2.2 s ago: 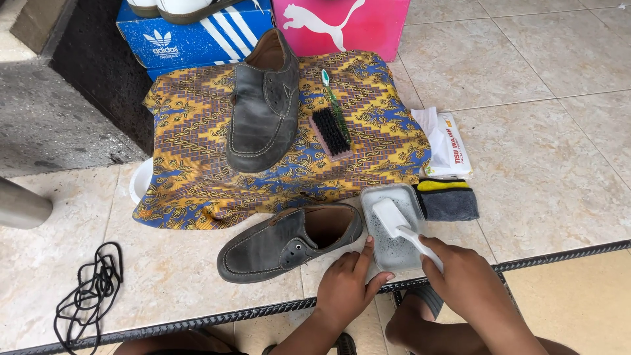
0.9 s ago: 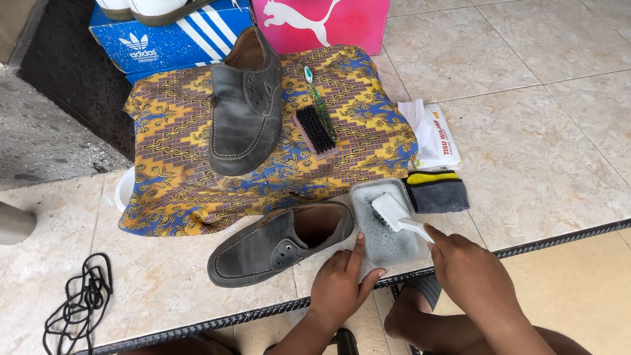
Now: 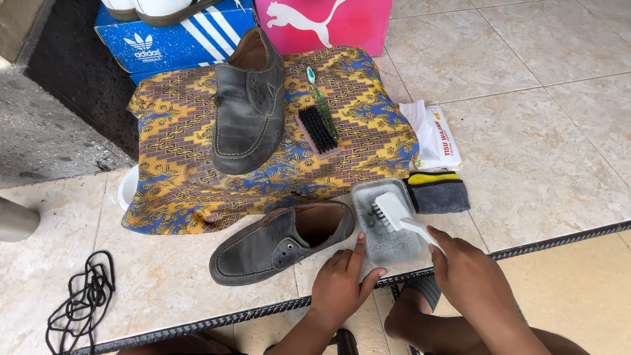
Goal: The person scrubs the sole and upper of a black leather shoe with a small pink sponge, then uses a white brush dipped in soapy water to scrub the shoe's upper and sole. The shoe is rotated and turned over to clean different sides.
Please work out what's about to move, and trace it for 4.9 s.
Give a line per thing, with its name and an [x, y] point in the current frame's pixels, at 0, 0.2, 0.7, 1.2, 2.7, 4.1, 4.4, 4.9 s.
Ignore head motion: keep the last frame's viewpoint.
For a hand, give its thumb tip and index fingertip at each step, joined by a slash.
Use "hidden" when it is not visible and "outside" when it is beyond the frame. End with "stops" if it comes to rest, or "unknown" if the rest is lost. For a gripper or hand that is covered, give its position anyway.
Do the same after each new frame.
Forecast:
white scrub brush: [405, 223] [395, 230] [407, 221] [391, 242] [399, 219] [400, 221] [395, 231] [404, 229]
left hand: [381, 272]/[362, 236] [382, 272]/[362, 237] [381, 272]/[361, 237] [381, 272]/[362, 237] [382, 272]/[362, 236] [382, 272]/[362, 237] [380, 273]/[363, 241] [302, 285]/[287, 291]
right hand: [436, 252]/[432, 229] [421, 258]/[418, 236] [434, 254]/[432, 229] [421, 271]/[418, 253] [420, 251]/[420, 227] [425, 254]/[424, 230] [423, 261]/[420, 238] [433, 261]/[432, 236]

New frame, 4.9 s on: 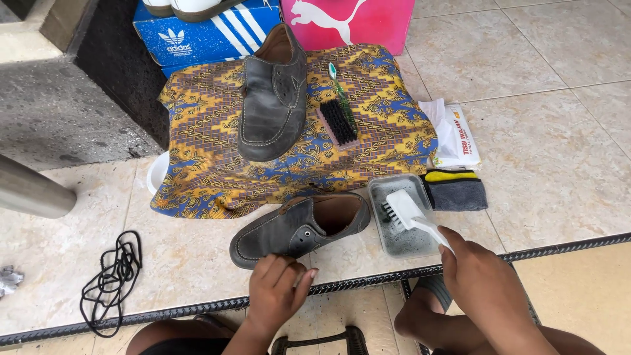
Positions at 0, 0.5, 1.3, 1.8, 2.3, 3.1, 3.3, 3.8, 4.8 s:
white scrub brush: [417, 222] [417, 229] [421, 209] [343, 215] [353, 212] [344, 204] [323, 217] [335, 210] [361, 182]
left hand: [315, 269]/[301, 274] [282, 274]/[257, 232] [281, 271]/[253, 247] [273, 267]/[245, 242] [275, 268]/[245, 243] [280, 267]/[244, 239] [278, 264]/[245, 239] [279, 263]/[244, 239] [280, 267]/[245, 245]
right hand: [446, 254]/[445, 230] [444, 255]/[441, 234] [450, 243]/[449, 216] [375, 245]/[373, 220] [387, 238]/[383, 218] [370, 202]/[392, 205] [340, 213]/[369, 217] [349, 203]/[368, 203] [374, 175]/[391, 175]

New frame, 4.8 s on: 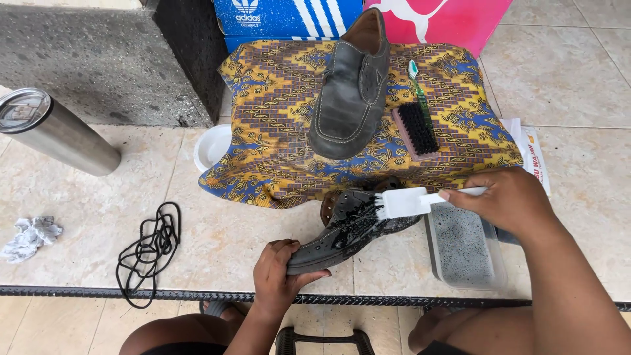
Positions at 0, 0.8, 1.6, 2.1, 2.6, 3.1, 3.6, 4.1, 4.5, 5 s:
white scrub brush: [425, 199] [395, 219] [386, 229] [378, 231] [398, 219] [427, 205] [421, 209] [422, 205] [412, 207] [413, 213]
black leather shoe: [350, 229] [351, 232] [352, 228] [352, 228] [350, 227] [348, 228] [351, 233] [354, 240] stops
left hand: [327, 275]/[295, 246] [330, 278]/[298, 252] [326, 275]/[291, 248] [327, 275]/[292, 247] [324, 274]/[290, 244] [321, 273]/[288, 245] [327, 282]/[293, 256] [329, 285]/[298, 263] stops
right hand: [444, 195]/[460, 197] [412, 215]/[437, 223] [405, 226]/[432, 230] [397, 228]/[421, 227] [415, 217]/[440, 222] [446, 203]/[461, 210] [441, 207]/[463, 216] [443, 205]/[466, 207] [432, 206]/[461, 213] [435, 210]/[463, 214]

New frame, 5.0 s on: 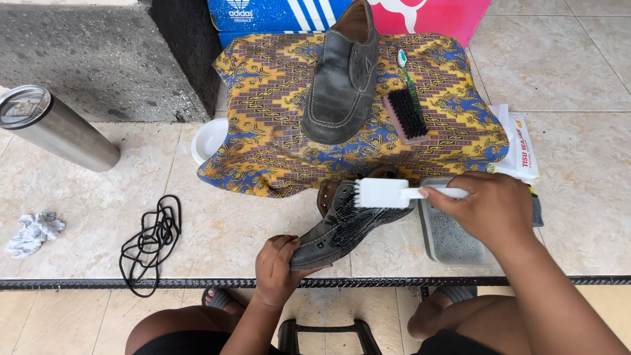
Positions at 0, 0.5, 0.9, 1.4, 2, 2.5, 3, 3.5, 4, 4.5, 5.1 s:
white scrub brush: [406, 193] [376, 222] [374, 220] [351, 226] [356, 223] [375, 213] [382, 199] [384, 205] [383, 208] [401, 195] [394, 202]
black leather shoe: [351, 221] [351, 218] [347, 217] [341, 215] stops
left hand: [328, 265]/[297, 242] [328, 263]/[293, 240] [324, 260]/[293, 231] [313, 253]/[293, 229] [312, 257]/[293, 232] [313, 259]/[291, 230] [312, 258]/[291, 230] [311, 258]/[289, 229] stops
right hand: [427, 189]/[453, 192] [394, 219]/[415, 217] [390, 217]/[415, 216] [370, 216]/[395, 223] [371, 216]/[403, 215] [392, 208]/[418, 210] [397, 196]/[427, 198] [400, 205]/[435, 204] [398, 206]/[430, 196] [416, 192]/[433, 190] [413, 204]/[435, 201]

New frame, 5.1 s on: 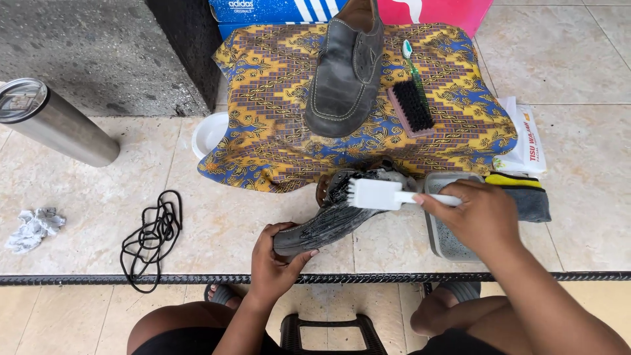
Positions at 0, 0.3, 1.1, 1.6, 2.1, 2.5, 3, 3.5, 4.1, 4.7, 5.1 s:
white scrub brush: [399, 197] [440, 180] [433, 179] [441, 173] [437, 175] [470, 183] [479, 211] [488, 216] [476, 196] [339, 206] [329, 213]
left hand: [313, 253]/[290, 226] [310, 251]/[289, 226] [306, 250]/[286, 225] [308, 254]/[289, 226] [309, 257]/[295, 234] [310, 254]/[290, 227] [310, 248]/[280, 222] [309, 248]/[274, 223] [309, 247]/[272, 219] [314, 251]/[277, 220] [308, 252]/[276, 228]
right hand: [420, 199]/[442, 196] [461, 180]/[484, 182] [450, 177]/[472, 182] [458, 166]/[479, 184] [457, 167]/[473, 198] [489, 178]/[507, 191] [485, 201]/[511, 233] [500, 208]/[526, 234] [503, 190]/[516, 218] [354, 202]/[387, 189] [344, 205]/[392, 212]

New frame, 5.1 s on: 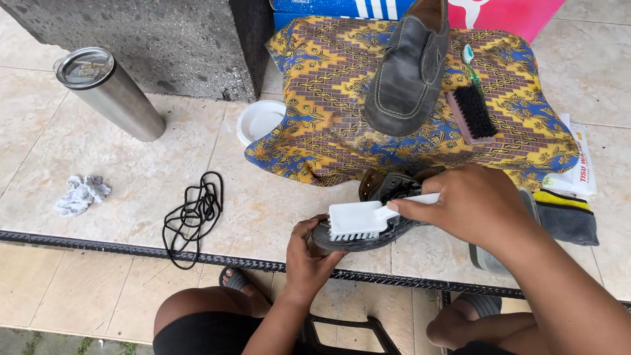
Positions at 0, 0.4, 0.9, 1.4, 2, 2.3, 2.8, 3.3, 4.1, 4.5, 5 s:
white scrub brush: [380, 212] [383, 215] [376, 225] [365, 225] [372, 219] [369, 216] [429, 201] [446, 195] [423, 189] [426, 179] [435, 179]
black leather shoe: [383, 210] [383, 209] [381, 210] [381, 210] [375, 209] [374, 209] [378, 209] [382, 208] [388, 218] [393, 222] [393, 224]
left hand: [346, 249]/[318, 221] [347, 248]/[316, 220] [349, 247]/[315, 219] [351, 249]/[317, 218] [346, 246]/[320, 219] [345, 248]/[318, 220] [344, 246]/[318, 220] [346, 248]/[319, 221] [341, 251]/[326, 229] [344, 258]/[328, 231] [342, 256]/[330, 234]
right hand: [398, 205]/[447, 218] [400, 214]/[430, 215] [395, 223]/[424, 225] [386, 225]/[422, 230] [385, 219]/[434, 226] [384, 215]/[434, 222] [455, 198]/[491, 208] [469, 194]/[483, 184] [441, 189]/[472, 192] [446, 174]/[466, 175] [449, 173]/[487, 180]

